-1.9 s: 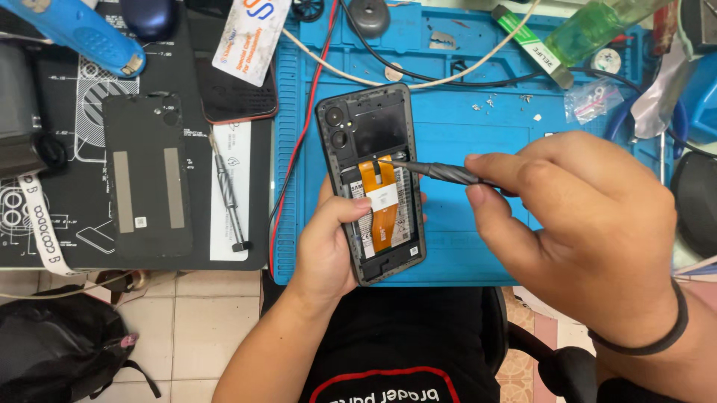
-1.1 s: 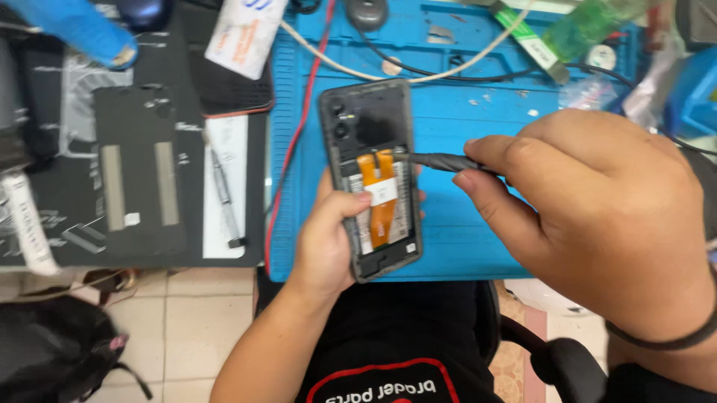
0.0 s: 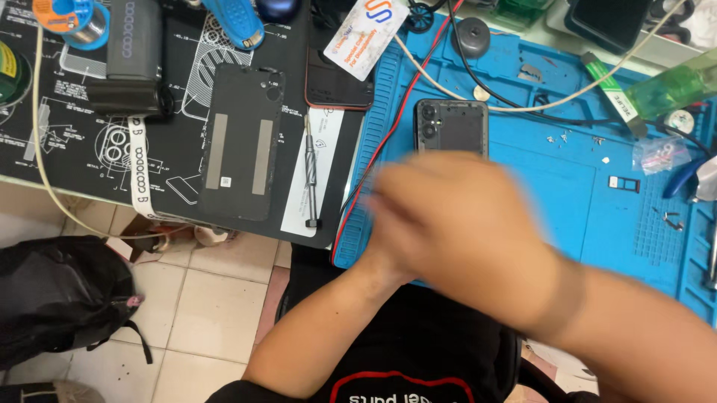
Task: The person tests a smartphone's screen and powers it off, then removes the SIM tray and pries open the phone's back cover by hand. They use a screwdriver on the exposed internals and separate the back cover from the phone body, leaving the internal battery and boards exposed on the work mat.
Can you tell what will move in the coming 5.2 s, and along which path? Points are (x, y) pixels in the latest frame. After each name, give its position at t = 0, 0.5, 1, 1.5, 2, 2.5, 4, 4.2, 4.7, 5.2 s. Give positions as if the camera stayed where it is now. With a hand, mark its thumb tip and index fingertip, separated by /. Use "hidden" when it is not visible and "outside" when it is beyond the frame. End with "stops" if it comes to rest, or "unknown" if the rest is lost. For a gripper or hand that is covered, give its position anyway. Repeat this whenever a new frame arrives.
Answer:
smartphone with exposed battery and orange flex cable: (451, 140) (457, 175) (452, 192) (458, 190) (458, 190) (454, 188) (446, 191) (449, 191) (452, 192) (455, 191)
dark gray plastic phone frame: (451, 134) (457, 159) (452, 192) (458, 190) (458, 190) (454, 188) (446, 191) (449, 191) (452, 192) (455, 191)
silver precision screwdriver with spiral grip: (311, 170) (296, 134) (573, 197) (537, 178) (531, 176) (525, 176) (517, 150) (510, 152) (519, 152) (528, 156)
left hand: (431, 185)/(460, 157) (430, 189)/(462, 168) (438, 193)/(464, 158) (446, 193)/(476, 162) (446, 192)/(473, 163) (440, 191)/(469, 160) (436, 193)/(460, 159) (439, 192)/(463, 158) (442, 194)/(465, 160) (446, 192)/(468, 160)
right hand: (387, 204)/(395, 189) (339, 174)/(340, 137) (617, 216)/(634, 193) (571, 179)/(590, 174) (563, 179)/(581, 171) (554, 170)/(575, 168) (525, 174)/(548, 147) (528, 170)/(545, 153) (543, 159)/(548, 122) (556, 166)/(573, 135)

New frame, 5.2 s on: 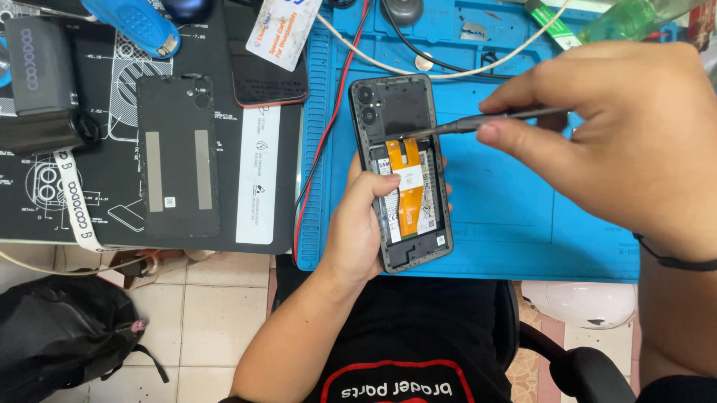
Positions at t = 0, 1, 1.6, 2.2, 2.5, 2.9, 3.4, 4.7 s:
dark gray plastic phone frame: (401, 174) (410, 173) (407, 175) (408, 178) (409, 178) (408, 179) (405, 174) (387, 168)
silver precision screwdriver with spiral grip: (473, 123) (465, 94) (451, 95) (439, 93) (446, 93) (444, 96) (480, 136) (525, 178)
left hand: (389, 176)/(411, 138) (396, 178)/(421, 136) (393, 183)/(418, 139) (391, 185)/(418, 145) (393, 184)/(417, 144) (393, 183)/(418, 143) (387, 182)/(428, 138) (342, 158)/(409, 134)
right hand: (490, 131)/(501, 95) (485, 82)/(509, 76) (453, 101)/(500, 89) (445, 112)/(469, 85) (434, 110)/(444, 67) (464, 109)/(467, 75) (506, 117)/(504, 135) (540, 192)/(552, 181)

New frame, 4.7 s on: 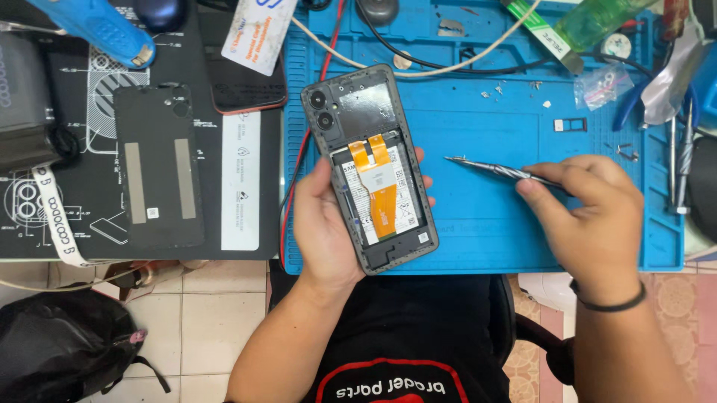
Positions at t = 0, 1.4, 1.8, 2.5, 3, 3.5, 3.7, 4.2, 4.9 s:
smartphone with exposed battery and orange flex cable: (371, 169) (405, 179) (406, 180) (377, 175) (328, 178) (371, 171) (400, 174) (443, 177) (483, 133)
dark gray plastic phone frame: (371, 169) (415, 174) (420, 172) (502, 140) (392, 151) (365, 167) stops
silver precision screwdriver with spiral grip: (510, 172) (524, 184) stops
left hand: (323, 161)/(388, 134) (360, 155)/(426, 144) (351, 156)/(437, 149) (309, 155)/(394, 126) (217, 172)/(348, 120) (296, 158)/(398, 120) (338, 155)/(434, 139) (407, 159)/(450, 137) (519, 165)/(447, 92)
right hand: (525, 186)/(536, 175) (437, 277)/(445, 234) (438, 272)/(465, 215) (506, 256)/(530, 200) (421, 262)/(423, 215) (462, 229)/(465, 169) (481, 244)/(492, 144) (466, 247)/(482, 141) (490, 260)/(519, 193)

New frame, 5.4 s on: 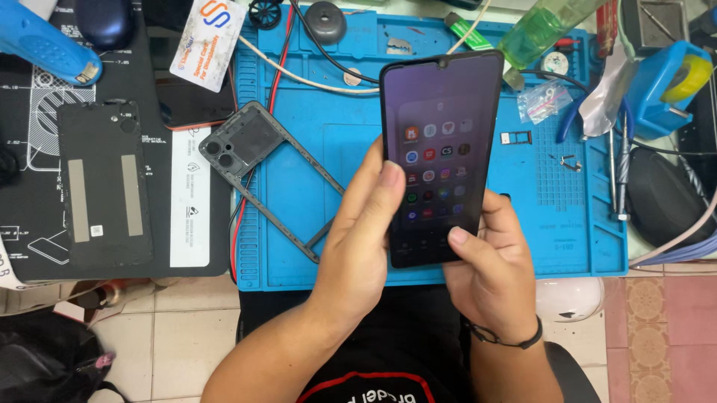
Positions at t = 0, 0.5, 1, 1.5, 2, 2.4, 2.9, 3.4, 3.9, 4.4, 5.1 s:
smartphone with exposed battery and orange flex cable: (438, 159) (434, 164) (421, 156) (407, 150) (411, 150) (411, 151) (398, 144) (393, 145) (400, 148) (406, 149) (414, 144)
left hand: (390, 172)/(415, 132) (385, 177)/(411, 131) (368, 161)/(403, 125) (360, 156)/(391, 124) (355, 159)/(393, 126) (369, 160)/(391, 118) (334, 160)/(379, 126) (331, 180)/(361, 128) (337, 182)/(366, 129) (357, 188)/(373, 130) (334, 186)/(368, 126)
right hand: (459, 233)/(461, 187) (420, 234)/(450, 196) (453, 225)/(447, 173) (411, 257)/(439, 165) (411, 258)/(441, 167) (406, 257)/(441, 167) (397, 260)/(429, 170) (402, 247)/(430, 169) (409, 243)/(433, 173) (417, 224)/(439, 172) (413, 256)/(446, 169)

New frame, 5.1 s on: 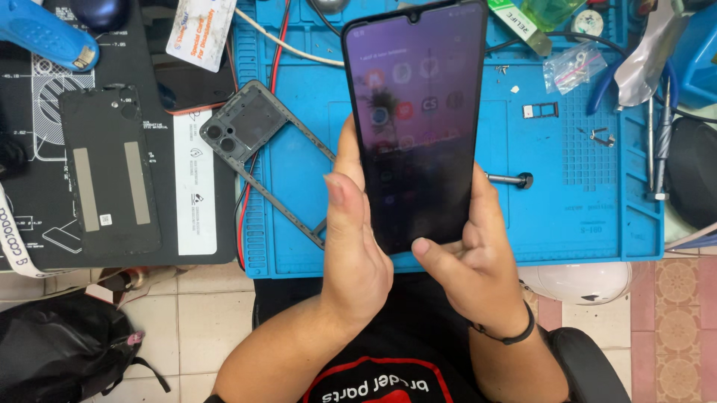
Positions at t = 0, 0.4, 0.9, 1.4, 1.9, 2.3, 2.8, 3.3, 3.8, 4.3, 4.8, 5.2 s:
left hand: (324, 177)/(366, 108) (320, 175)/(369, 110) (327, 175)/(366, 115) (338, 170)/(374, 113) (342, 173)/(369, 111) (316, 170)/(386, 123) (350, 183)/(382, 122) (359, 189)/(381, 124) (367, 190)/(389, 124) (366, 191)/(388, 124) (363, 182)/(388, 125) (380, 183)/(387, 123)
right hand: (419, 246)/(455, 152) (415, 254)/(452, 154) (419, 250)/(449, 154) (416, 251)/(459, 152) (417, 242)/(455, 153) (421, 241)/(461, 152) (421, 238)/(459, 153) (424, 234)/(458, 151) (420, 242)/(463, 152) (409, 245)/(460, 151) (406, 249)/(457, 154) (402, 251)/(455, 157)

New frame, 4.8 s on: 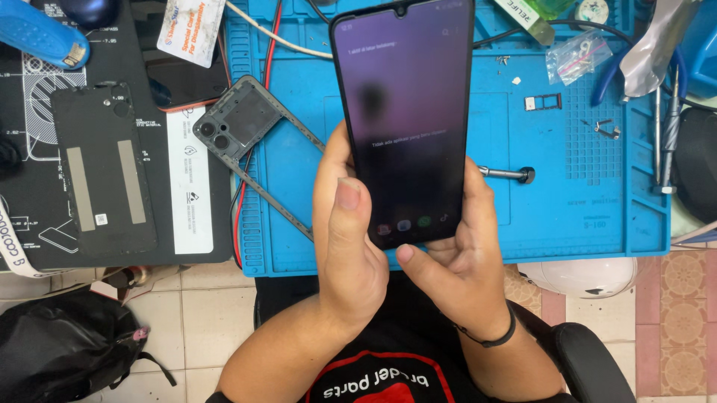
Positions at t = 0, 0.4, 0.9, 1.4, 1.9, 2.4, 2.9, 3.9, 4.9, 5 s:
smartphone with exposed battery and orange flex cable: (404, 123) (406, 127) (349, 158) (313, 170) (355, 150) (398, 100) (408, 98) (409, 104) (396, 106) (376, 117)
left hand: (349, 183)/(379, 122) (367, 184)/(378, 119) (405, 211)/(381, 104) (363, 252)/(379, 109) (427, 193)/(369, 107) (449, 215)/(376, 97) (421, 210)/(368, 101) (425, 220)/(357, 98) (442, 217)/(379, 107) (438, 212)/(379, 123)
right hand: (400, 249)/(452, 150) (396, 251)/(451, 153) (405, 267)/(447, 198) (401, 327)/(435, 243) (442, 267)/(439, 222) (493, 218)/(451, 195) (489, 194)/(441, 166) (492, 193)/(442, 173) (479, 219)/(443, 190) (446, 248)/(435, 209)

